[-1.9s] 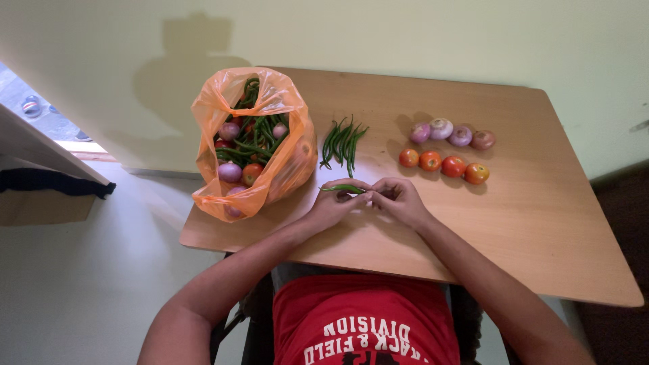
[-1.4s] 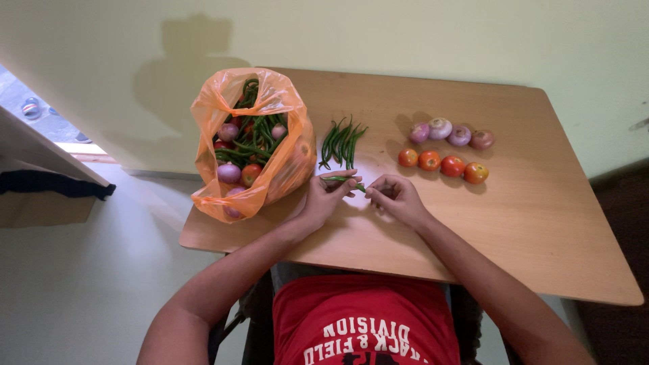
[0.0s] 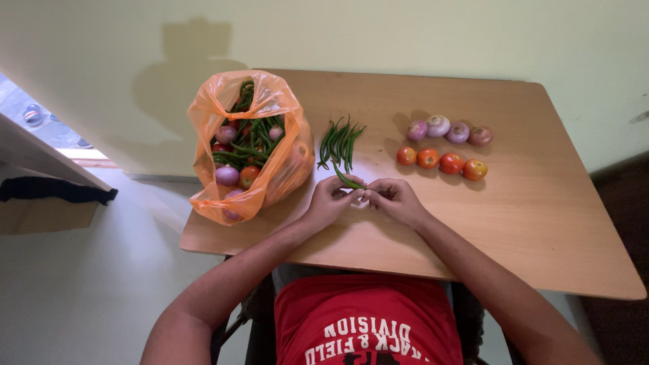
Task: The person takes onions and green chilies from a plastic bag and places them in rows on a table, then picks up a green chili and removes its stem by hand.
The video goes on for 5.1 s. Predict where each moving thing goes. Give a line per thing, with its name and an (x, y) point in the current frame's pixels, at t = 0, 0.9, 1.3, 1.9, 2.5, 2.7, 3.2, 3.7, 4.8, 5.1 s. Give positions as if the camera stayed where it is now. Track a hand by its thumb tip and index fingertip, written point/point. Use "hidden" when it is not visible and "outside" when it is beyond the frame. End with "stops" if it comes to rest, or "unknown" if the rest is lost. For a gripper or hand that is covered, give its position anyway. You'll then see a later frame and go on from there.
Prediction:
green chili: (347, 180) (361, 180) (377, 180) (381, 177) (382, 180) (379, 188) (386, 176) (367, 189) (350, 189) (351, 186)
right hand: (368, 195)/(363, 196) (386, 171)/(382, 180) (397, 167)/(393, 171) (374, 188)/(371, 182) (372, 187)/(376, 186) (367, 197)/(371, 195) (382, 175)/(385, 180) (370, 196)/(366, 186) (365, 196)/(363, 193) (369, 191)/(367, 191)

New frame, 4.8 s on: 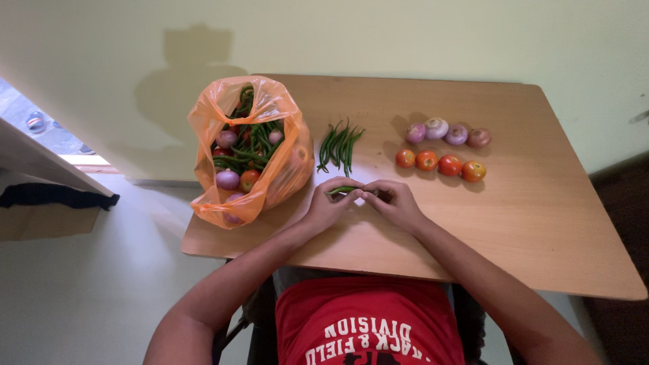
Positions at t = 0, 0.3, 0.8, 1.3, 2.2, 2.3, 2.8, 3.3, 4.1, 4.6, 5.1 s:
green chili: (349, 189) (350, 186) (356, 173) (345, 185) (340, 184) (340, 181) (345, 184) (340, 186) (348, 188) (371, 183) (380, 182)
left hand: (359, 194)/(362, 187) (355, 189)/(358, 183) (348, 182)/(340, 164) (356, 192)/(358, 185) (359, 197)/(361, 188) (358, 195)/(358, 186) (361, 195)/(362, 187) (360, 196)/(359, 190) (355, 193)/(357, 188) (354, 190)/(358, 184) (357, 193)/(360, 189)
right hand: (364, 196)/(362, 193) (368, 190)/(366, 190) (377, 180)/(374, 181) (365, 195)/(363, 192) (367, 194)/(363, 199) (367, 194)/(363, 198) (366, 196)/(365, 196) (363, 200)/(365, 198) (368, 194)/(367, 190) (388, 173)/(387, 177) (378, 188)/(377, 179)

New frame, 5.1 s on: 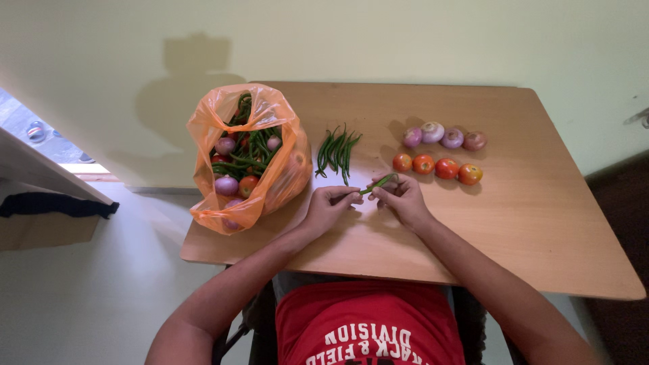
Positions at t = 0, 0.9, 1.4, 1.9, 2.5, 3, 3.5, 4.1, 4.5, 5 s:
green chili: (378, 184) (376, 189) (386, 180) (380, 186) (378, 186) (377, 182) (368, 182) (358, 190) (374, 174) (350, 191)
left hand: (355, 196)/(358, 191) (363, 206)/(366, 199) (360, 198)/(364, 195) (362, 205)/(364, 202) (362, 200)/(362, 194) (357, 194)/(358, 199) (347, 184)/(350, 200) (354, 193)/(360, 188) (343, 183)/(348, 181) (359, 199)/(360, 189)
right hand: (376, 190)/(375, 181) (373, 191)/(376, 190) (392, 173)/(398, 180) (377, 187)/(383, 186) (375, 189)/(381, 185) (385, 179)/(389, 174) (375, 186)/(373, 180) (369, 195)/(366, 189) (389, 174)/(385, 175) (369, 193)/(365, 189)

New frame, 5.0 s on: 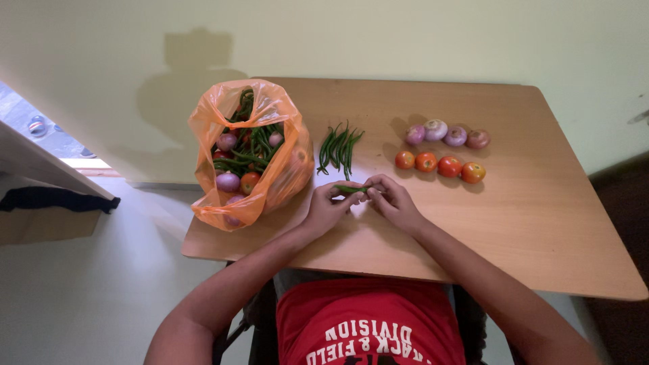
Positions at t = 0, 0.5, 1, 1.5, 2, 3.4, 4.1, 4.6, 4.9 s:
green chili: (351, 190) (351, 182) (352, 182) (353, 186) (354, 192) (351, 208) (356, 193) (353, 208) (353, 208)
left hand: (360, 197)/(361, 187) (354, 187)/(356, 183) (363, 195)/(361, 187) (365, 195)/(364, 191) (368, 201)/(369, 195) (367, 210)/(371, 205) (359, 198)/(360, 193) (371, 213)/(371, 208) (370, 210)/(373, 204)
right hand: (370, 191)/(366, 187) (373, 183)/(368, 186) (374, 189)/(370, 190) (369, 201)/(365, 196) (372, 205)/(373, 199) (373, 215)/(376, 210) (380, 202)/(384, 202) (372, 215)/(379, 214) (379, 208)/(380, 206)

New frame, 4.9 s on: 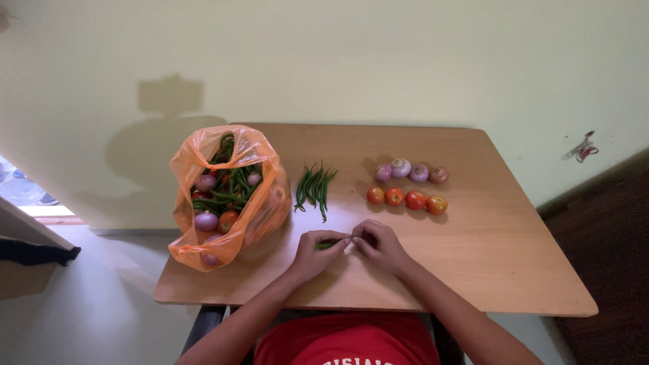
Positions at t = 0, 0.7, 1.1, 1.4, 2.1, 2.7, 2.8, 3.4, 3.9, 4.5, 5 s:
green chili: (331, 242) (346, 233) (359, 229) (362, 228) (365, 224) (364, 226) (362, 229) (360, 234) (368, 226) (338, 241) (335, 242)
right hand: (355, 241)/(356, 238) (361, 231)/(360, 225) (370, 224)/(365, 224) (368, 228)/(365, 225) (371, 222)/(374, 225) (368, 224)/(373, 230) (366, 226)/(370, 232) (357, 237)/(360, 236) (374, 218)/(375, 221) (352, 246)/(351, 239) (353, 244)/(354, 240)

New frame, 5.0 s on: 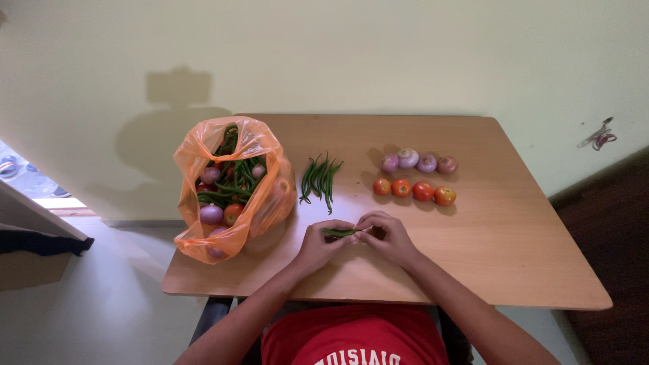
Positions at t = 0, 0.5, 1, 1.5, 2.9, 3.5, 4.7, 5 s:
green chili: (341, 233) (344, 227) (366, 227) (370, 216) (363, 222) (347, 235) (339, 228) (338, 231)
left hand: (351, 237)/(351, 224) (349, 232)/(352, 226) (350, 236)/(352, 231) (349, 233)/(352, 231) (351, 231)/(343, 212) (353, 239)/(355, 232) (351, 232)/(350, 227) (354, 238)/(355, 230)
right hand: (359, 236)/(359, 232) (365, 223)/(366, 221) (374, 219)/(368, 216) (371, 219)/(368, 217) (363, 230)/(360, 222) (360, 236)/(360, 233) (361, 238)/(358, 230) (359, 243)/(358, 235)

